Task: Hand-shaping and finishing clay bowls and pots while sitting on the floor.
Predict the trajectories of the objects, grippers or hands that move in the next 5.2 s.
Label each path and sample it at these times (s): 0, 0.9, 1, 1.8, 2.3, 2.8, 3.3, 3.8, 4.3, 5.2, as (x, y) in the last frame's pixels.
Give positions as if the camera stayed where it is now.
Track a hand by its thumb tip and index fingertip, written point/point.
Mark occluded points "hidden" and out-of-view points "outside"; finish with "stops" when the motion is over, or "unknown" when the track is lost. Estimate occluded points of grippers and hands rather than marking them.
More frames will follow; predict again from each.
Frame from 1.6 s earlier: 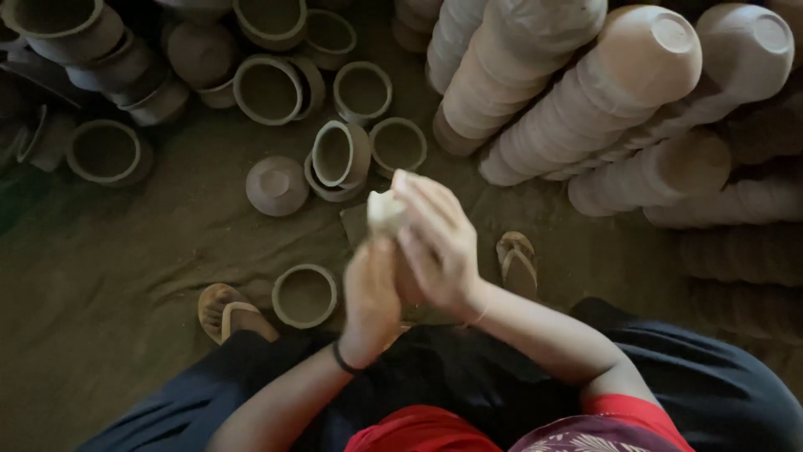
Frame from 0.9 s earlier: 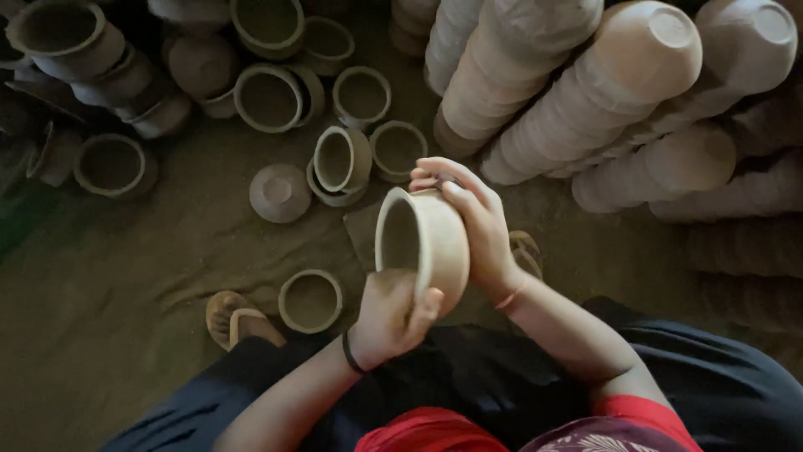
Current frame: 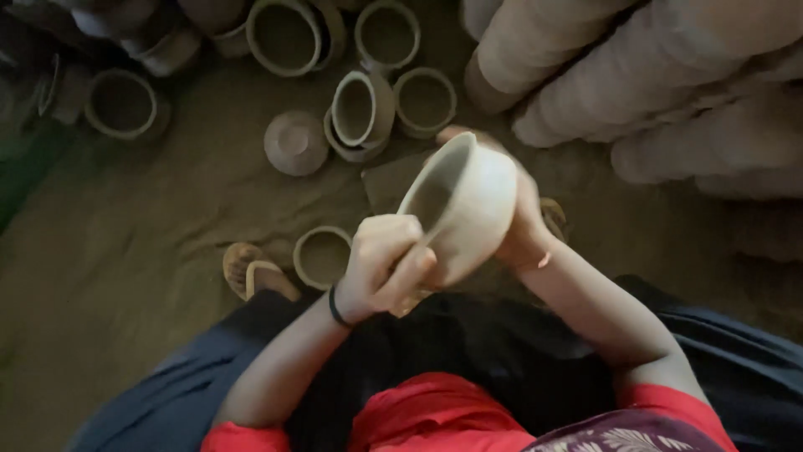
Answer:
pale clay bowl: (458, 211) (446, 230) (444, 211) (434, 210) (415, 199) (428, 197) (425, 213) (407, 204) (403, 207) (413, 209)
ring-shaped scraping tool: hidden hidden hidden hidden (508, 119) (509, 139) (450, 255) (439, 234) (447, 259) (442, 238)
left hand: (435, 265)/(417, 267) (428, 269)/(409, 274) (423, 250)/(408, 255) (376, 215)/(409, 216) (333, 178)/(378, 159) (355, 180)/(392, 166) (399, 234)/(409, 264) (390, 216)/(393, 243) (377, 208)/(371, 240) (362, 191)/(384, 229)
right hand: (491, 140)/(469, 112) (467, 163)/(435, 162) (480, 139)/(454, 133) (470, 138)/(460, 140) (518, 125)/(494, 105) (516, 151)/(485, 121) (424, 251)/(443, 200) (419, 242)/(426, 186) (423, 265)/(436, 207) (418, 243)/(433, 190)

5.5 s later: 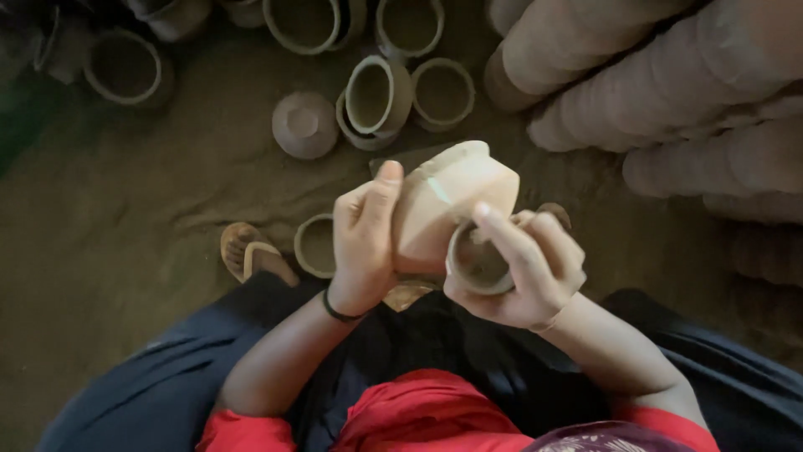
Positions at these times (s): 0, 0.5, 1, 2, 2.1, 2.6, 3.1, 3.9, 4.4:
pale clay bowl: (452, 203) (456, 204) (458, 210) (467, 202) (466, 202) (470, 231) (470, 214) (455, 202) (460, 200)
ring-shaped scraping tool: (483, 259) (484, 262) (488, 227) hidden hidden (520, 243) (482, 253) (477, 241) (493, 261)
left hand: (392, 174)/(414, 212) (383, 159)/(420, 169) (404, 175)/(437, 202) (409, 183)/(428, 208) (409, 185)/(427, 202) (439, 202)/(435, 234) (444, 212)/(466, 221) (438, 202)/(442, 228) (424, 185)/(427, 214)
right hand: (456, 246)/(487, 203) (455, 263)/(492, 213) (458, 229)/(489, 182) (508, 165)/(485, 157) (512, 160)/(486, 150) (485, 237)/(529, 183) (453, 248)/(485, 204) (451, 243)/(476, 194) (459, 262)/(491, 211)

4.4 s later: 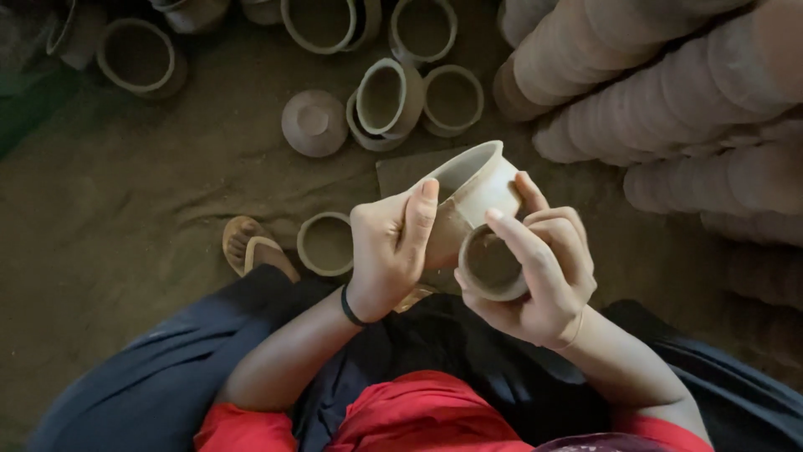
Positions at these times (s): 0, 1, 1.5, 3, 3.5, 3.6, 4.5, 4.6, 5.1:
pale clay bowl: (462, 201) (459, 204) (456, 206) (455, 213) (481, 223) (477, 223) (465, 225) (503, 229) (456, 215)
ring-shaped scraping tool: (493, 262) (483, 256) (485, 243) (498, 249) (527, 151) (508, 160) (503, 177) (503, 179) (500, 189)
left hand: (427, 185)/(428, 214) (413, 176)/(417, 219) (422, 176)/(434, 208) (428, 183)/(452, 206) (441, 214)/(426, 248) (448, 226)/(432, 247) (456, 225)/(472, 231) (493, 285)/(470, 272) (470, 228)/(484, 219)
right hand: (458, 263)/(493, 212) (456, 247)/(484, 202) (447, 254)/(493, 196) (459, 248)/(487, 203) (545, 148)/(510, 142) (525, 161)/(497, 157) (467, 201)/(462, 167) (492, 223)/(459, 172) (478, 186)/(477, 151)

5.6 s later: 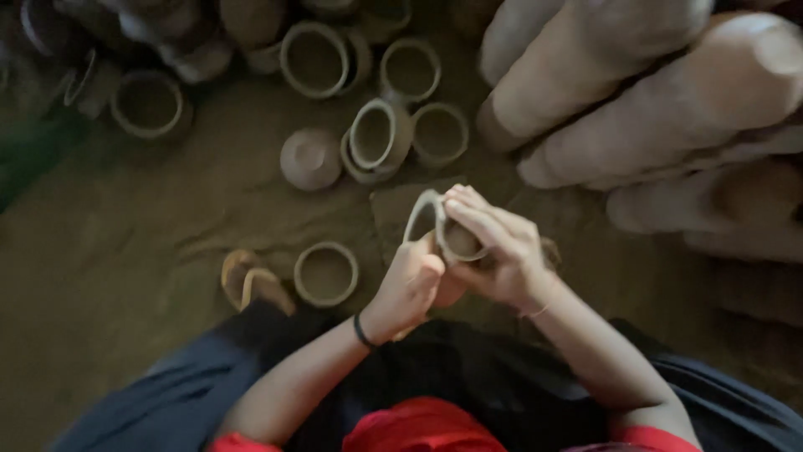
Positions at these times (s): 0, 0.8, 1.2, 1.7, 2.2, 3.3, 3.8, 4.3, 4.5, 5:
pale clay bowl: (433, 239) (456, 254) (420, 240) (458, 245) (440, 251) (446, 250) (470, 258) (452, 237) (438, 262) (417, 216)
ring-shaped scraping tool: (464, 236) (440, 253) (430, 260) (445, 239) (463, 213) hidden (511, 187) (443, 279) (453, 252) (465, 197)
left hand: (432, 250)/(456, 227) (469, 270)/(461, 273) (396, 205)/(435, 221) (469, 273)/(460, 272) (423, 230)/(449, 247) (398, 219)/(467, 241) (468, 306)/(463, 300) (415, 253)/(463, 259) (429, 234)/(463, 247) (437, 236)/(437, 231)
right hand: (444, 253)/(451, 202) (463, 201)/(446, 210) (419, 268)/(424, 232) (471, 188)/(458, 181) (451, 218)/(450, 182) (433, 307)/(430, 278) (508, 188)/(482, 179) (428, 283)/(441, 231) (436, 243)/(446, 210) (482, 189)/(464, 189)

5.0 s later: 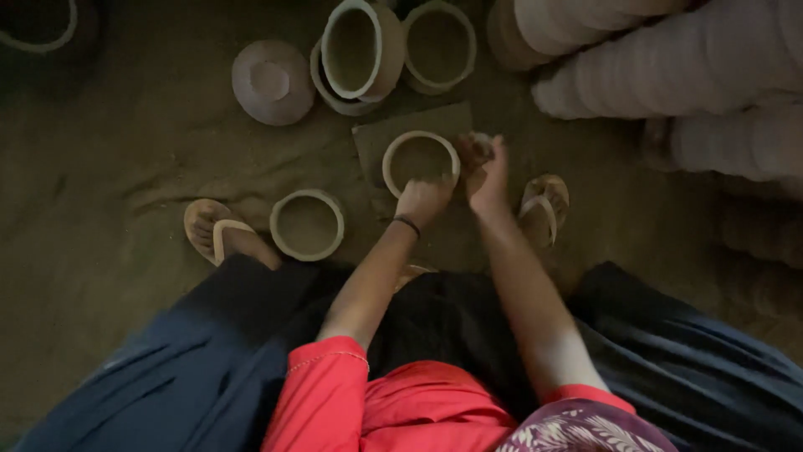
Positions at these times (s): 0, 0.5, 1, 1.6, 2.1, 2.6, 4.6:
pale clay bowl: (420, 166) (426, 164) (426, 179) (422, 179) (425, 172) (415, 188) (407, 215)
ring-shaped scraping tool: (479, 148) (462, 141) hidden hidden (457, 146) hidden hidden
left hand: (443, 191)/(442, 183) (460, 195)/(447, 154) (448, 208)/(453, 178) (453, 201)/(449, 179) (442, 204)/(450, 165) (441, 208)/(442, 190) (429, 214)/(436, 192)
right hand: (501, 139)/(479, 137) (474, 134)/(453, 125) (402, 150)/(395, 148) (393, 164)/(383, 141) (463, 140)/(454, 131) (389, 183)/(383, 181) (385, 218)/(369, 210)

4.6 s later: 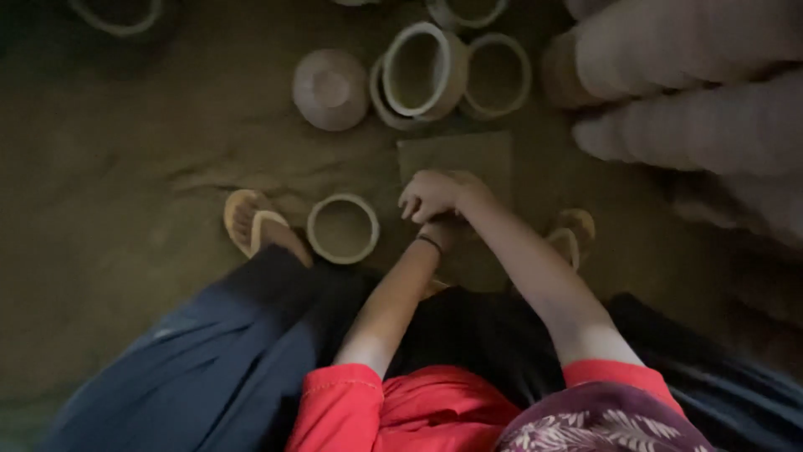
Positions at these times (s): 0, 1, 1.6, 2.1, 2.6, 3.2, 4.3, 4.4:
pale clay bowl: (442, 213) (453, 159) (447, 182) (454, 176) (457, 169) (456, 166) (511, 167) (516, 172)
ring-shaped scraping tool: hidden (517, 159) (509, 179) (502, 197) (447, 138) (488, 144) (491, 206) (493, 205)
left hand: (467, 215)/(475, 192) (461, 202)/(471, 168) (473, 202)/(472, 186) (475, 206)/(479, 169) (434, 154)/(425, 145) (429, 169)/(422, 174) (490, 161)/(473, 162) (488, 158)/(481, 159)
right hand: (418, 213)/(400, 203) (528, 151)/(523, 141) (422, 178)/(409, 155) (490, 191)/(496, 174) (442, 137)/(444, 114) (474, 145)/(479, 122) (471, 232)/(488, 221) (476, 228)/(494, 222)

